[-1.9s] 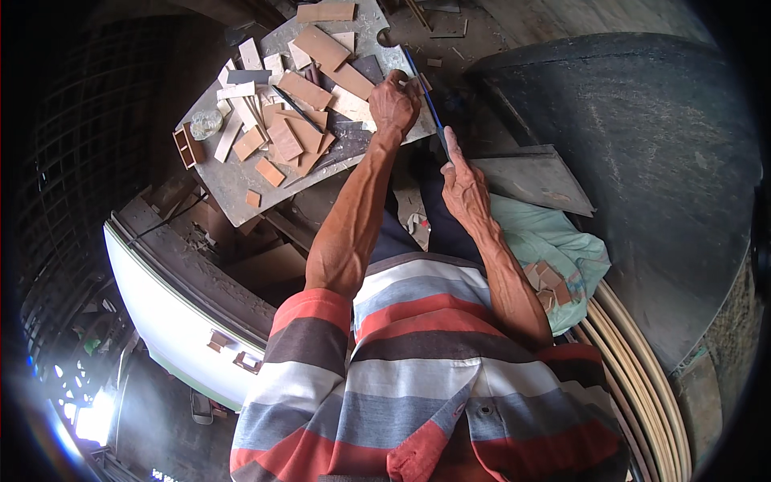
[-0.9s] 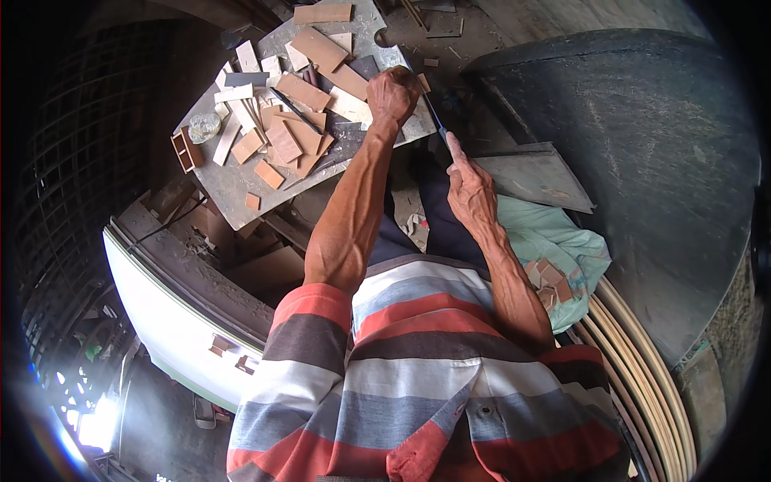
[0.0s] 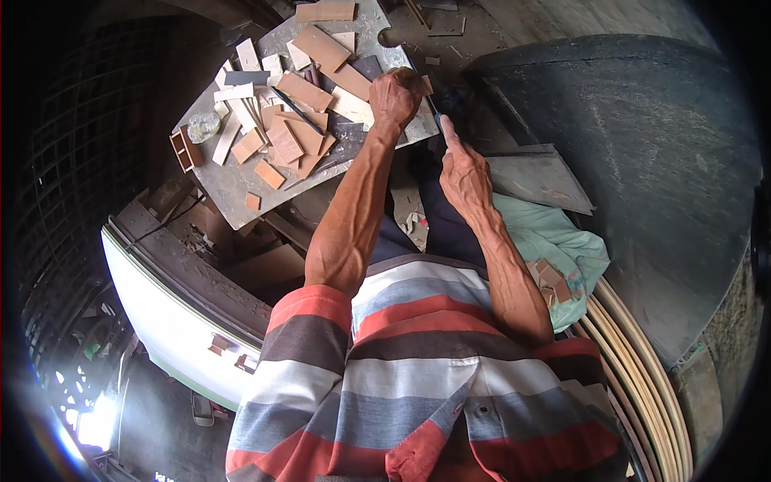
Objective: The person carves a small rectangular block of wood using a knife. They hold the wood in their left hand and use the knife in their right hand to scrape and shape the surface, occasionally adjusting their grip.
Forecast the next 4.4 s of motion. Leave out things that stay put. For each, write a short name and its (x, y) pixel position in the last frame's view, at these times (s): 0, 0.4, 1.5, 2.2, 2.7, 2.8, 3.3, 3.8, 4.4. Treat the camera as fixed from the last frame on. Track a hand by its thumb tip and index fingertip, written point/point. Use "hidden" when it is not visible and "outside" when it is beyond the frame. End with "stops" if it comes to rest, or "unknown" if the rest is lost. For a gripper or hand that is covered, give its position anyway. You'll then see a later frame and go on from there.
left hand: (415, 84)/(415, 79) (413, 81)/(414, 78) (414, 100)/(414, 80) (411, 107)/(412, 79) (416, 105)/(415, 81) stops
right hand: (448, 156)/(448, 119) (450, 161)/(447, 122) (457, 159)/(454, 121) (454, 160)/(451, 124) (458, 163)/(453, 129) (459, 164)/(455, 130) (459, 162)/(454, 128) (454, 160)/(450, 124) (443, 138)/(441, 100)

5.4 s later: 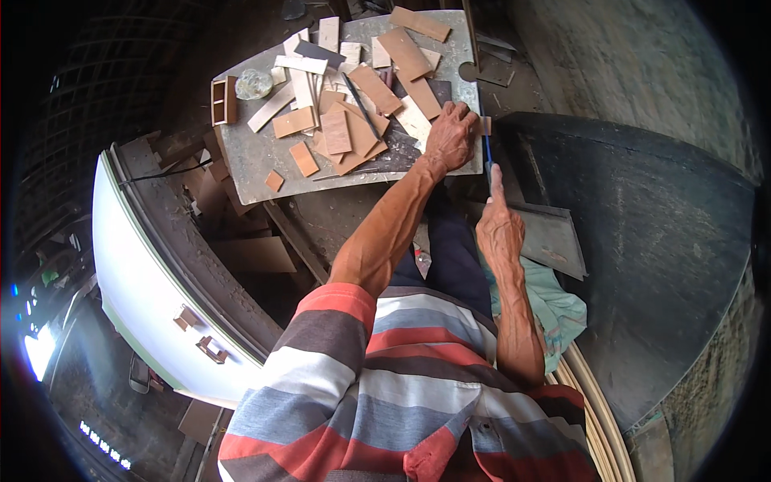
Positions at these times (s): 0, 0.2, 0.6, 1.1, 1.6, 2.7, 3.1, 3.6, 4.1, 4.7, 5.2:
blue-bladed knife-like hand saw: (489, 158) (490, 157) (491, 162) (492, 158) (492, 164) (487, 139) (492, 134) (489, 132) (494, 146) (490, 130) (490, 139)
right hand: (490, 204)/(499, 167) (490, 207)/(502, 167) (492, 210)/(502, 174) (495, 205)/(501, 168) (496, 211)/(502, 176) (492, 175)/(496, 139) (497, 165)/(501, 136) (499, 165)/(500, 135) (502, 187)/(504, 158) (497, 163)/(500, 135) (501, 173)/(501, 143)

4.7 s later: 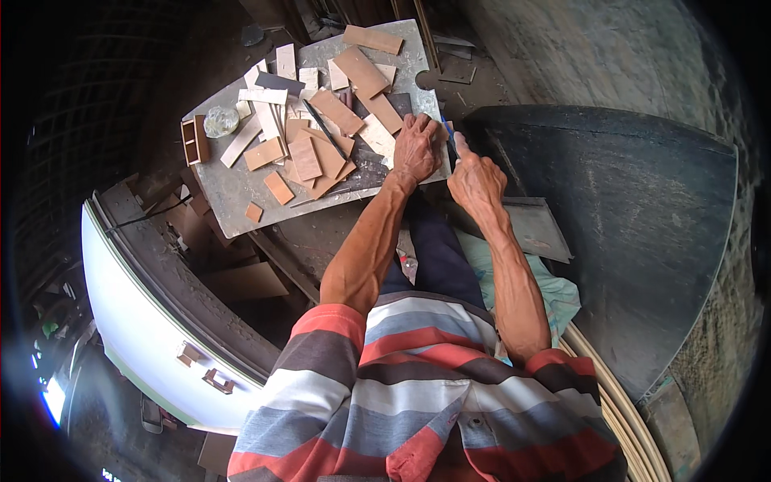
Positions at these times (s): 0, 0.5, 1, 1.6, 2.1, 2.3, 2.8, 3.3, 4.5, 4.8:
blue-bladed knife-like hand saw: (451, 134) (451, 142) (458, 152) (452, 140) (451, 138) (451, 140) (458, 152) (451, 135) (454, 142) (455, 144)
right hand: (461, 165)/(461, 136) (466, 174)/(463, 145) (473, 197)/(470, 160) (466, 170)/(463, 141) (463, 171)/(461, 141) (462, 174)/(461, 144) (476, 197)/(473, 163) (464, 163)/(461, 134) (469, 186)/(467, 148) (472, 184)/(468, 151)

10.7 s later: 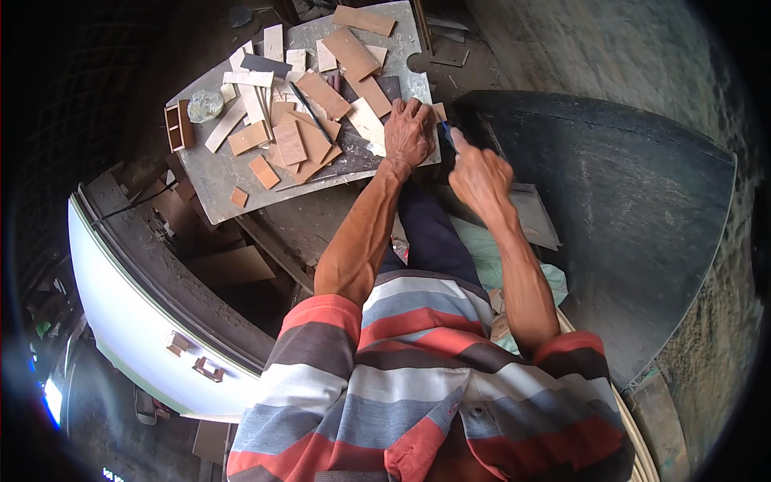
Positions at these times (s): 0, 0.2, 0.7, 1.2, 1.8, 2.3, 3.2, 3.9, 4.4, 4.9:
blue-bladed knife-like hand saw: (448, 130) (456, 142) (446, 130) (457, 145) (454, 144) (447, 129) (453, 134) (447, 133) (450, 142) (455, 142)
right hand: (466, 165)/(461, 139) (478, 176)/(471, 147) (463, 161)/(459, 134) (481, 185)/(475, 156) (473, 179)/(469, 148) (467, 156)/(458, 133) (479, 161)/(475, 146) (469, 173)/(462, 141) (470, 188)/(464, 149) (472, 170)/(466, 143)

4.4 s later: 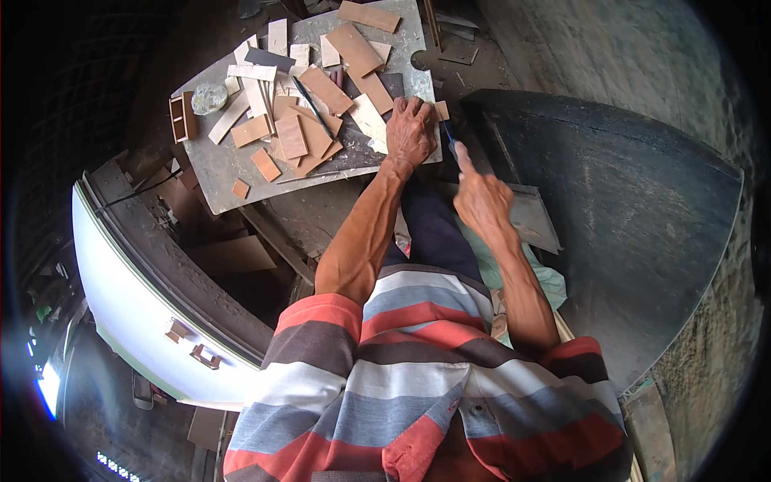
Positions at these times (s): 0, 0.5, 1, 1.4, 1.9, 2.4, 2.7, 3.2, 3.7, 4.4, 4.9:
right hand: (470, 188)/(465, 149) (473, 171)/(468, 143) (470, 176)/(464, 141) (468, 185)/(461, 147) (474, 184)/(469, 148) (472, 161)/(465, 136) (476, 183)/(468, 146) (461, 169)/(460, 136) (467, 171)/(464, 145) (457, 183)/(457, 145) (458, 203)/(460, 162)

